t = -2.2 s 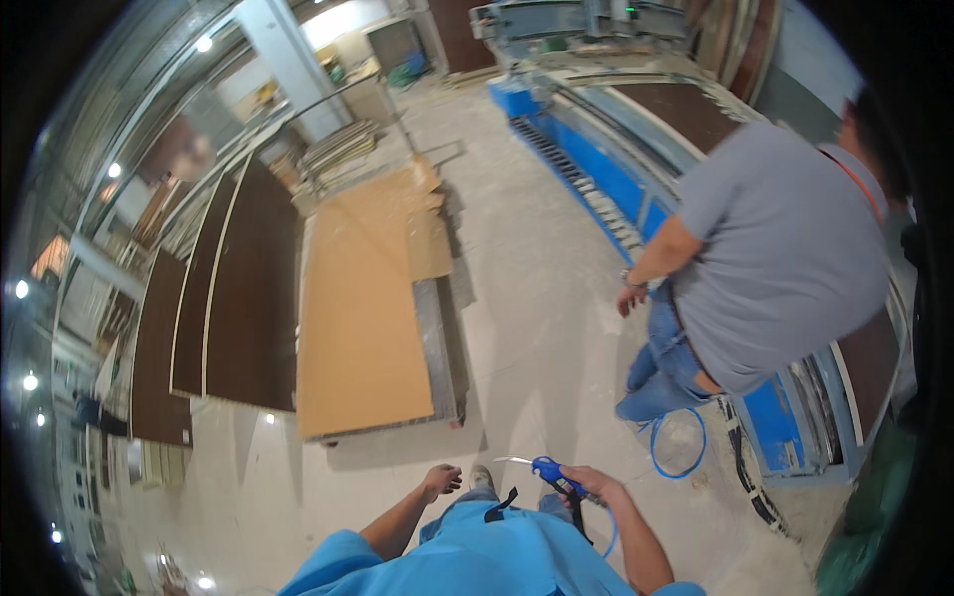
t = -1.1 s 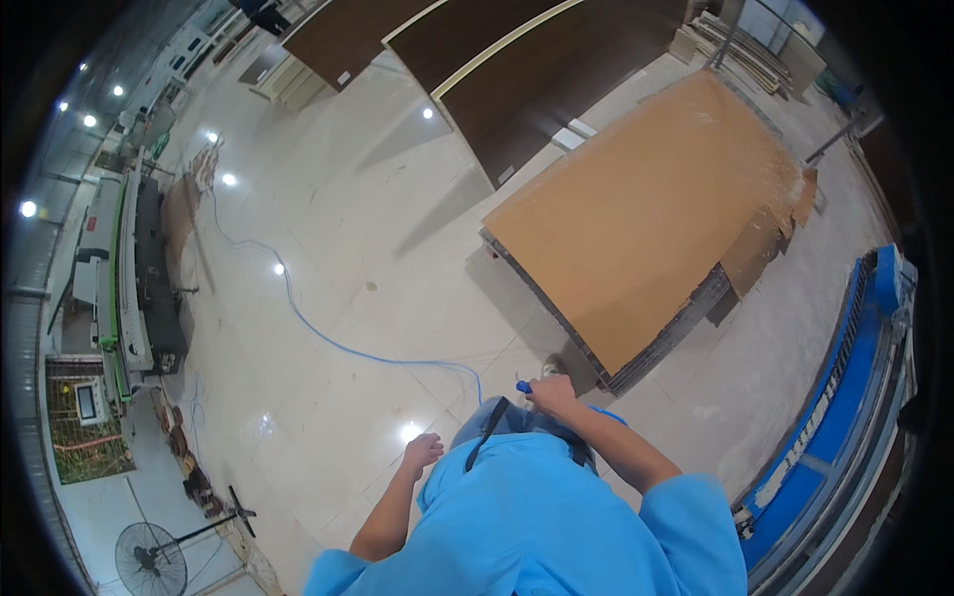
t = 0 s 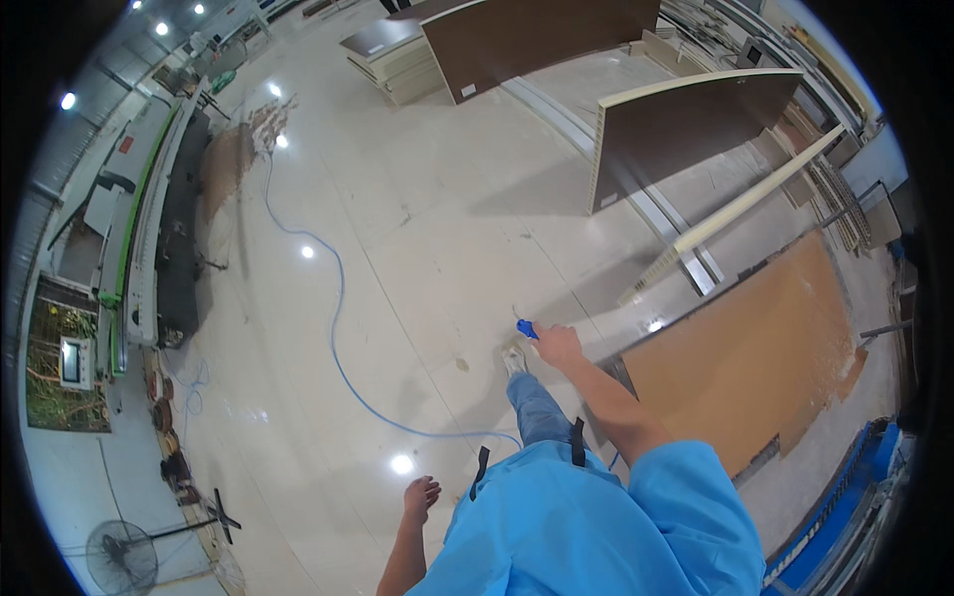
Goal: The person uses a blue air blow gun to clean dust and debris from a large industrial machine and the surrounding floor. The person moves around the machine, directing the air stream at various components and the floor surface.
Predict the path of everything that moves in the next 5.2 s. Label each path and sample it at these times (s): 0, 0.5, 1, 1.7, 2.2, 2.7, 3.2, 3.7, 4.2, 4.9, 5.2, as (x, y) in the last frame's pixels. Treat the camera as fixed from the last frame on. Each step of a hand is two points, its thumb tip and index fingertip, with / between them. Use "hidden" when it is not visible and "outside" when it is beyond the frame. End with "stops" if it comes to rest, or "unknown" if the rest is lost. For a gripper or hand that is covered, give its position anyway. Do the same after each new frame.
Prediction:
blue air blow gun with hose: (526, 328) (493, 203) (383, 152) (374, 88) (395, 64) (424, 41) (445, 31) (435, 48) (420, 71) (454, 66) (463, 69)
left hand: (426, 478)/(430, 479) (377, 383)/(384, 386) (313, 300)/(318, 305) (302, 205)/(306, 212) (289, 156)/(292, 161) (303, 89)/(305, 92) (319, 63)/(319, 68) (318, 64)/(319, 69) (318, 67)/(318, 72) (336, 56)/(334, 62) (340, 52)/(339, 58)
right hand: (532, 343)/(540, 328) (492, 212)/(500, 213) (386, 159)/(394, 153) (375, 91)/(382, 90) (391, 68)/(397, 68) (418, 43)/(427, 43) (440, 31)/(446, 35) (429, 49)/(434, 53) (413, 72)/(420, 75) (447, 67)/(456, 69) (456, 69)/(464, 72)

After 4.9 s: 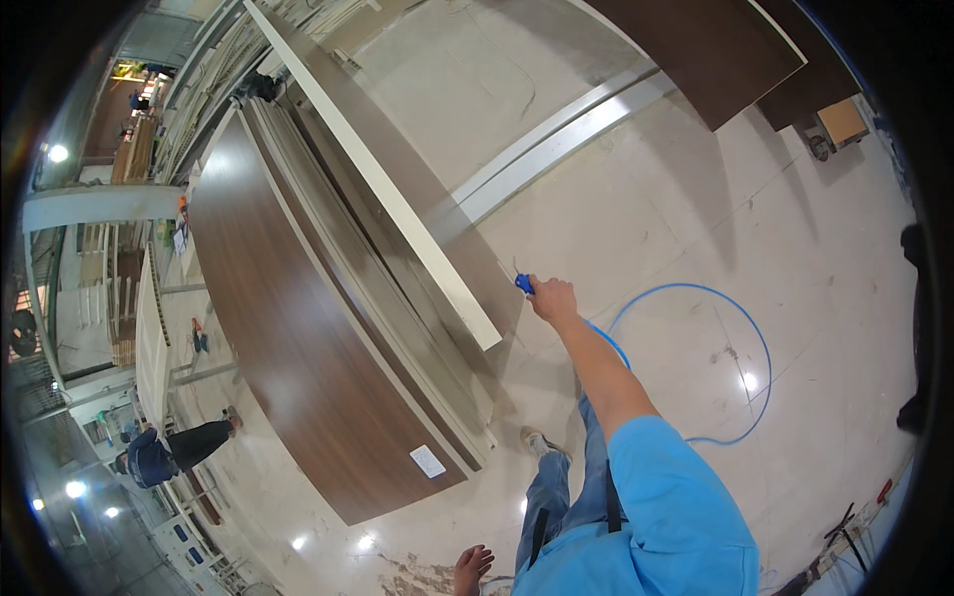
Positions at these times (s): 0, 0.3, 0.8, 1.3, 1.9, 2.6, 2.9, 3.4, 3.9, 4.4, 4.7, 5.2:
blue air blow gun with hose: (525, 283) (536, 263) (589, 226) (634, 323) (671, 307) (711, 254) (692, 207) (705, 164) (715, 162) (746, 163) (798, 232) (787, 156)
left hand: (476, 549)/(481, 547) (471, 544)/(476, 542) (466, 526)/(470, 523) (462, 496)/(465, 494) (504, 443)/(506, 443) (523, 364)/(524, 372) (542, 357)/(543, 366) (626, 334)/(624, 344) (635, 318)/(632, 326) (662, 300)/(656, 310) (653, 295)/(643, 305) (680, 365)/(674, 372)
right hand: (529, 298)/(533, 280) (539, 278)/(547, 260) (590, 241)/(599, 222) (638, 335)/(643, 329) (669, 321)/(683, 323) (706, 264)/(718, 268) (693, 219)/(704, 218) (707, 175)/(716, 175) (718, 173)/(726, 172) (748, 173)/(755, 175) (795, 239)/(804, 244) (791, 169)/(795, 168)

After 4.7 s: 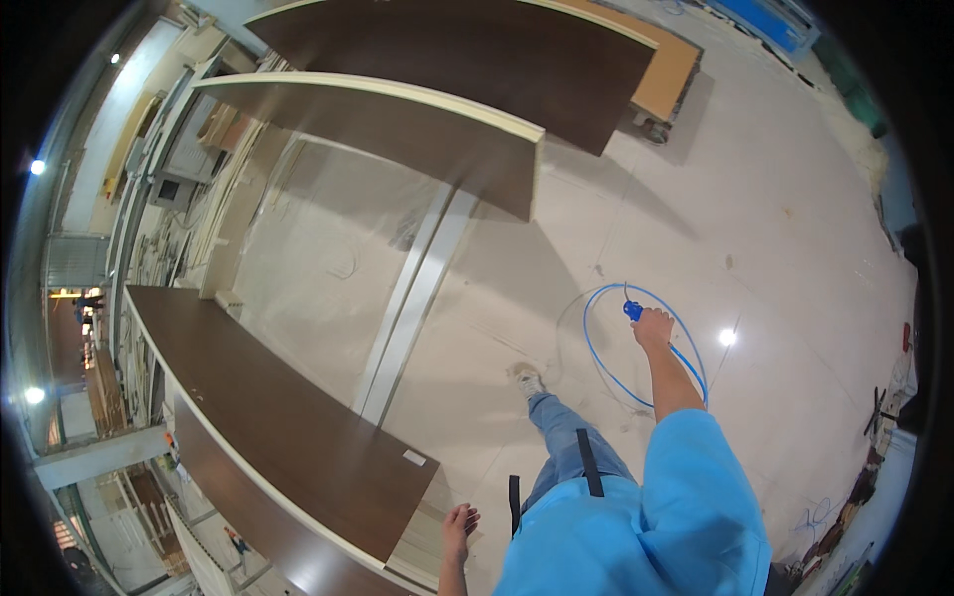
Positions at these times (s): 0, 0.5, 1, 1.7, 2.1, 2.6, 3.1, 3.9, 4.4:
blue air blow gun with hose: (634, 311) (589, 237) (586, 222) (502, 268) (499, 247) (565, 228) (552, 225) (548, 187) (603, 204)
left hand: (463, 507)/(469, 505) (513, 533)/(519, 532) (606, 411)/(606, 411) (633, 400)/(604, 417) (610, 409)/(590, 421) (601, 403)/(579, 408) (602, 395)/(582, 396) stops
right hand: (630, 326)/(646, 319) (598, 252)/(605, 240) (599, 219)/(599, 220) (514, 274)/(515, 273) (505, 253)/(512, 249) (570, 236)/(578, 231) (562, 233)/(566, 233) (551, 195)/(561, 196) (602, 212)/(612, 215)

